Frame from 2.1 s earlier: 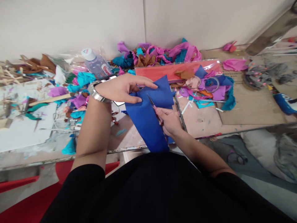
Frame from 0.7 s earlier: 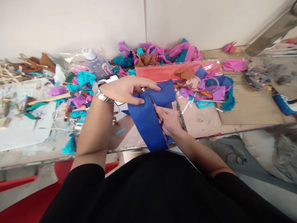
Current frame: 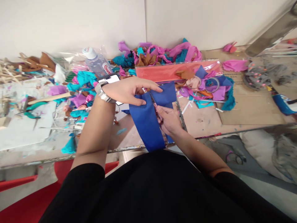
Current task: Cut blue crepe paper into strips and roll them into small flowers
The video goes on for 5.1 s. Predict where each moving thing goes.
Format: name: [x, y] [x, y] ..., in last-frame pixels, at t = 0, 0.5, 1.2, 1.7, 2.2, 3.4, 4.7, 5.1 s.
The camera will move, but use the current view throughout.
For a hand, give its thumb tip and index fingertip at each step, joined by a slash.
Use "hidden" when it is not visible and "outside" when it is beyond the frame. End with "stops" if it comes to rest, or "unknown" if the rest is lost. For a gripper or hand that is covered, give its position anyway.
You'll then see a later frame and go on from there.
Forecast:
blue crepe paper strip: [146, 122] [145, 121] [143, 122] [143, 122] [142, 122] [132, 87] [138, 121] [137, 120]
large blue crepe paper sheet: [166, 97] [166, 97] [166, 98] [166, 98] [166, 96] [225, 16] [185, 72] [185, 72]
pink-handled scissors: [155, 106] [155, 105] [155, 107] [156, 108] [155, 108] [245, 21] [173, 92] [173, 92]
left hand: [147, 105]/[163, 92] [148, 105]/[164, 93] [147, 106]/[163, 92] [148, 105]/[160, 93] [147, 107]/[161, 92] [105, 97]/[106, 90] [115, 118]/[109, 113] [110, 118]/[102, 112]
right hand: [156, 105]/[155, 113] [156, 105]/[156, 114] [157, 106]/[155, 112] [158, 106]/[155, 114] [157, 106]/[155, 114] [217, 15]/[215, 10] [163, 118]/[160, 108] [165, 124]/[164, 122]

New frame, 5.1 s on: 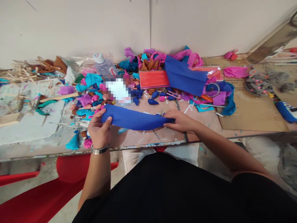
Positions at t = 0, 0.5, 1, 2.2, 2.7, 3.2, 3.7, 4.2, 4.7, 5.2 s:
right hand: [164, 125]/[164, 124] [172, 122]/[172, 121] [162, 109]/[161, 107] [169, 120]/[171, 121] [171, 118]/[170, 118] [170, 119]/[167, 118] [169, 120]/[167, 119] [169, 122]/[167, 119] stops

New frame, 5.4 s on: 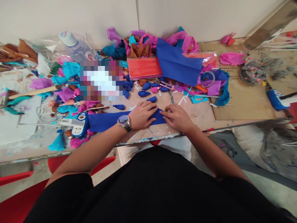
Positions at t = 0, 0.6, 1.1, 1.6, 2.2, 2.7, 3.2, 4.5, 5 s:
right hand: [164, 117]/[159, 113] [164, 117]/[159, 113] [167, 117]/[164, 117] [163, 113]/[164, 112] [160, 114]/[159, 114] [160, 114]/[159, 110] [160, 113]/[160, 113] [161, 119]/[157, 115] [161, 120]/[156, 116]

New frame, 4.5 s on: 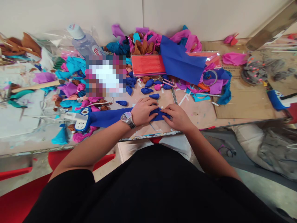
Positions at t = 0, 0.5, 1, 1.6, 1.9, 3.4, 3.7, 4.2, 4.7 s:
left hand: [157, 114]/[159, 109] [158, 114]/[158, 107] [157, 114]/[158, 106] [158, 114]/[160, 111] [158, 114]/[160, 112] [156, 111]/[157, 107] [154, 106]/[157, 102] [156, 104]/[158, 104] [148, 92]/[150, 91]
right hand: [164, 116]/[159, 112] [164, 117]/[159, 113] [164, 117]/[158, 113] [166, 117]/[158, 113] [170, 118]/[159, 115] [171, 119]/[163, 117] [171, 119]/[163, 118] [170, 116]/[165, 113] [154, 97]/[152, 96]

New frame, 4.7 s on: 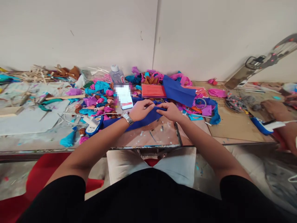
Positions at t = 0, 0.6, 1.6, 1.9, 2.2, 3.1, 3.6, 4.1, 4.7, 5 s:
left hand: [153, 106]/[154, 107] [154, 110]/[152, 112] [155, 115]/[153, 115] [155, 115]/[154, 116] [155, 115]/[155, 116] [154, 113]/[152, 115] [154, 114]/[153, 116] [155, 114]/[155, 115] stops

